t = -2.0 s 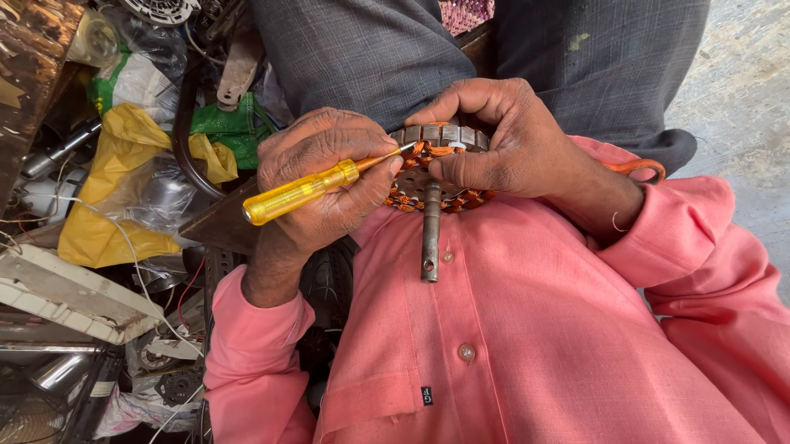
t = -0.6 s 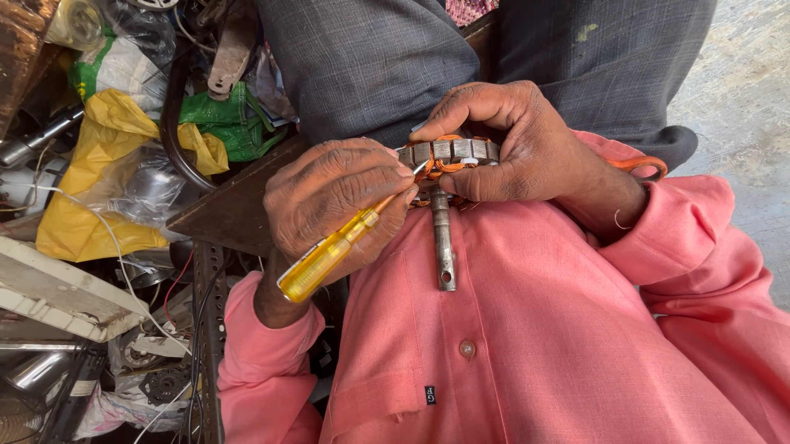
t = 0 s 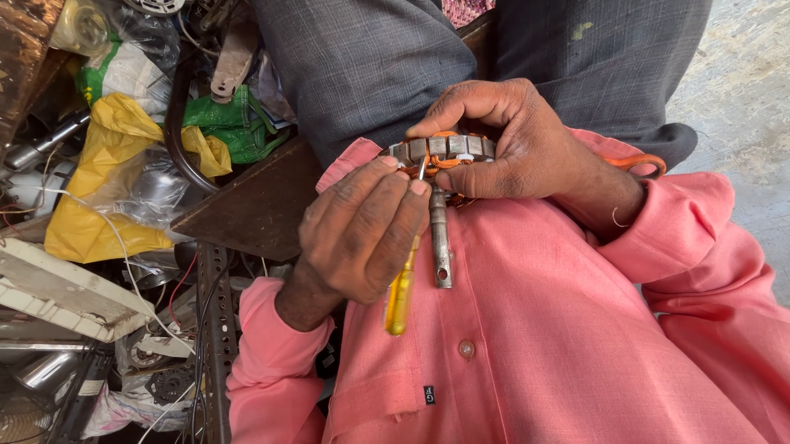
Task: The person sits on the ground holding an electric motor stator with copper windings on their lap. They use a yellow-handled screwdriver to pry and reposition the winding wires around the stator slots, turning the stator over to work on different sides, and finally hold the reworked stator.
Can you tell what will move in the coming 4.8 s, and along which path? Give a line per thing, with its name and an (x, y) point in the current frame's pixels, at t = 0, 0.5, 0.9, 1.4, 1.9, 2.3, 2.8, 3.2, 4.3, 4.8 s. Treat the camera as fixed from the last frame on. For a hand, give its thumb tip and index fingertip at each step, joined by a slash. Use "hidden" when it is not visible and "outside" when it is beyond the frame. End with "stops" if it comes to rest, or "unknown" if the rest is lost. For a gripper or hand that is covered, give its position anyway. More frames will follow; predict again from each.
motor stator with copper windings and steel shaft: (438, 166) (441, 171) (439, 168) (437, 175) (436, 171) (436, 175) (437, 172) (438, 180) (462, 318) (465, 277)
yellow-handled screwdriver: (405, 261) (333, 235) (322, 221) (332, 238) (326, 226) (308, 203) (326, 226) (310, 212) (387, 412) (341, 346)
left hand: (434, 204)/(421, 182) (408, 193)/(400, 180) (407, 194)/(393, 179) (403, 197)/(396, 190) (410, 190)/(395, 185) (397, 187)/(379, 178) (410, 190)/(397, 184) (388, 188)/(374, 175) (410, 440)/(385, 337) (415, 313)/(397, 288)
right hand: (436, 186)/(416, 142) (439, 188)/(419, 147) (440, 179)/(418, 132) (442, 193)/(416, 151) (445, 187)/(419, 146) (442, 190)/(417, 147) (447, 188)/(420, 146) (451, 201)/(423, 157) (497, 348)/(418, 287) (492, 295)/(424, 261)

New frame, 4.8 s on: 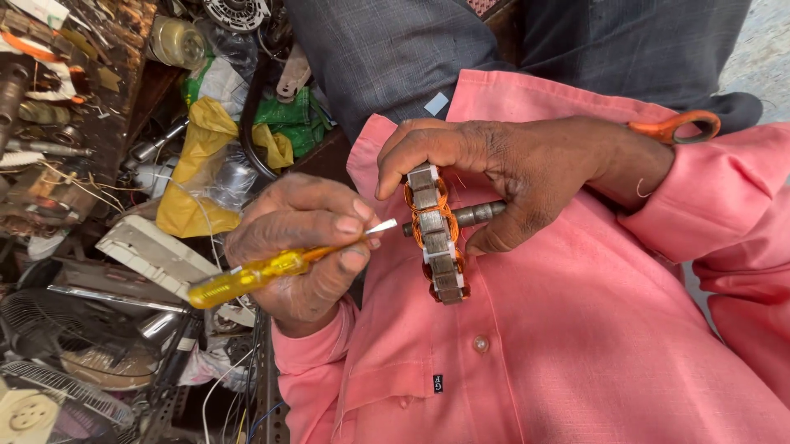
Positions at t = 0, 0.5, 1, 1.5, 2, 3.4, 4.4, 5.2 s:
motor stator with copper windings and steel shaft: (436, 229) (441, 212) (438, 216) (439, 220) (443, 216) (436, 257) (410, 188) (394, 185)
yellow-handled screwdriver: (279, 266) (255, 237) (311, 266) (374, 274) (414, 344) (411, 271) hidden hidden
left hand: (360, 248)/(343, 221) (370, 215)/(350, 197) (423, 227)/(399, 207) (427, 247)/(437, 213) (433, 268)/(443, 243) (488, 301)/(408, 229) (412, 228)/(386, 179) (399, 233)/(373, 200)
right hand: (474, 255)/(385, 205) (476, 241)/(387, 172) (474, 241)/(387, 176) (470, 246)/(377, 174) (474, 246)/(385, 176) (447, 259)/(370, 133) (433, 234)/(404, 170) (404, 241)/(407, 195)

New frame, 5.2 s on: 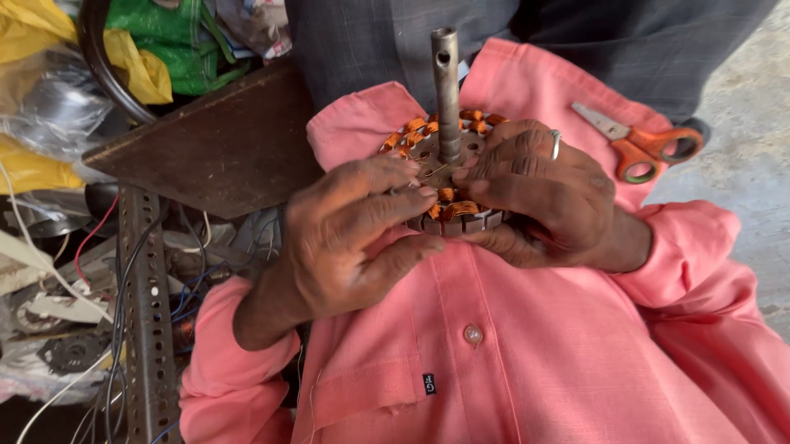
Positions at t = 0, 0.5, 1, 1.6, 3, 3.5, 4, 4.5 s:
motor stator with copper windings and steel shaft: (449, 175) (449, 165) (483, 147) (496, 137) (484, 135) (483, 148) stops
yellow-handled screwdriver: hidden hidden hidden hidden (350, 224) (422, 254) (402, 268) (408, 299)
left hand: (444, 231)/(426, 191) (453, 199)/(424, 194) (506, 187)/(471, 174) (520, 173)/(490, 160) (446, 210)/(447, 149) (492, 227)/(502, 212) (470, 240)/(468, 225) (478, 265)/(473, 243)
right hand: (451, 242)/(472, 190) (445, 232)/(471, 202) (501, 226)/(514, 184) (511, 220)/(526, 181) (511, 214)/(506, 181) (501, 228)/(497, 195) stops

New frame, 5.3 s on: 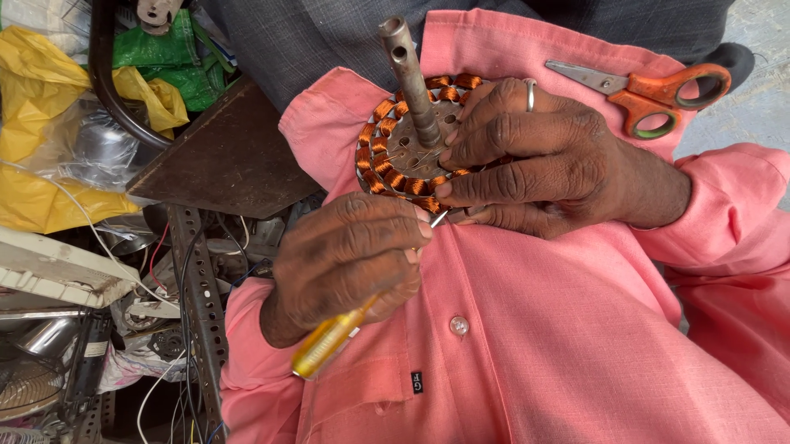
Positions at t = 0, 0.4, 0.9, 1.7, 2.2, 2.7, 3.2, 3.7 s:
yellow-handled screwdriver: (347, 321) (341, 303) (359, 339) (370, 330) (356, 307) (361, 331) (387, 345) (364, 323)
left hand: (436, 270)/(409, 261) (434, 252)/(409, 247) (424, 283)/(425, 262) (437, 258)/(418, 262) (440, 246)/(414, 245) (448, 261)/(417, 260) (453, 279)/(431, 265) (447, 250)/(420, 258)

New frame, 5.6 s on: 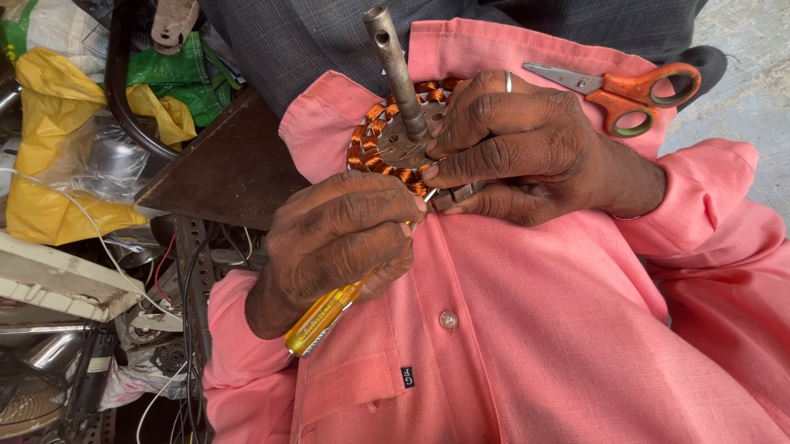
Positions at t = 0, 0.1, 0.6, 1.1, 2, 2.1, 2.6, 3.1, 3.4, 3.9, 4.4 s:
motor stator with copper windings and steel shaft: hidden (416, 146) (412, 147) (411, 148) (412, 145) (412, 145) (413, 146) (405, 145) (391, 141) stops
yellow-handled screwdriver: (341, 298) (336, 301) (350, 334) (348, 330) (383, 321) (413, 335) (341, 269) (298, 249) (295, 227) (291, 209) (290, 204)
left hand: (428, 238)/(395, 241) (426, 236)/(395, 239) (419, 261)/(393, 259) (409, 255)/(389, 248) (428, 250)/(417, 234) (435, 257)/(423, 239) (400, 205)/(381, 205) (378, 205)/(350, 206) (370, 197)/(342, 195) (358, 200)/(333, 196) (362, 198)/(332, 189)

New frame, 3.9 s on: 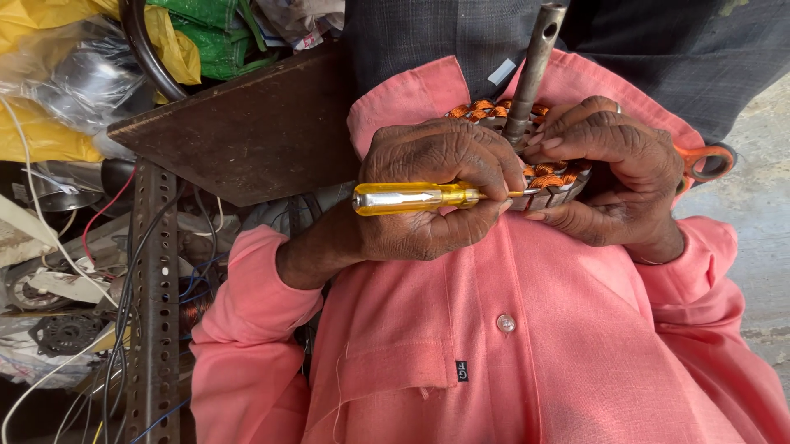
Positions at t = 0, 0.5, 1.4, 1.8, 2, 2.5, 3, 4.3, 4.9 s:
motor stator with copper windings and steel shaft: (518, 155) (522, 155) (539, 167) (541, 147) (538, 147) (536, 149) (543, 156) (484, 163) (482, 155)
yellow-handled screwdriver: (432, 196) (436, 191) (438, 214) (454, 229) (452, 235) (449, 233) (469, 200) (476, 247) (473, 240)
left hand: (509, 203)/(490, 194) (510, 203)/(497, 187) (501, 198)/(509, 172) (518, 190)/(524, 162) (516, 191)/(526, 168) (511, 194)/(523, 169) (516, 212)/(524, 151) (503, 216)/(514, 185) (497, 209)/(515, 179)
right hand: (529, 221)/(547, 147) (533, 223)/(545, 168) (534, 221)/(547, 161) (519, 199)/(552, 119) (518, 199)/(550, 118) (520, 202)/(549, 120) (538, 215)/(564, 139) (550, 195)/(540, 189) (533, 204)/(539, 187)

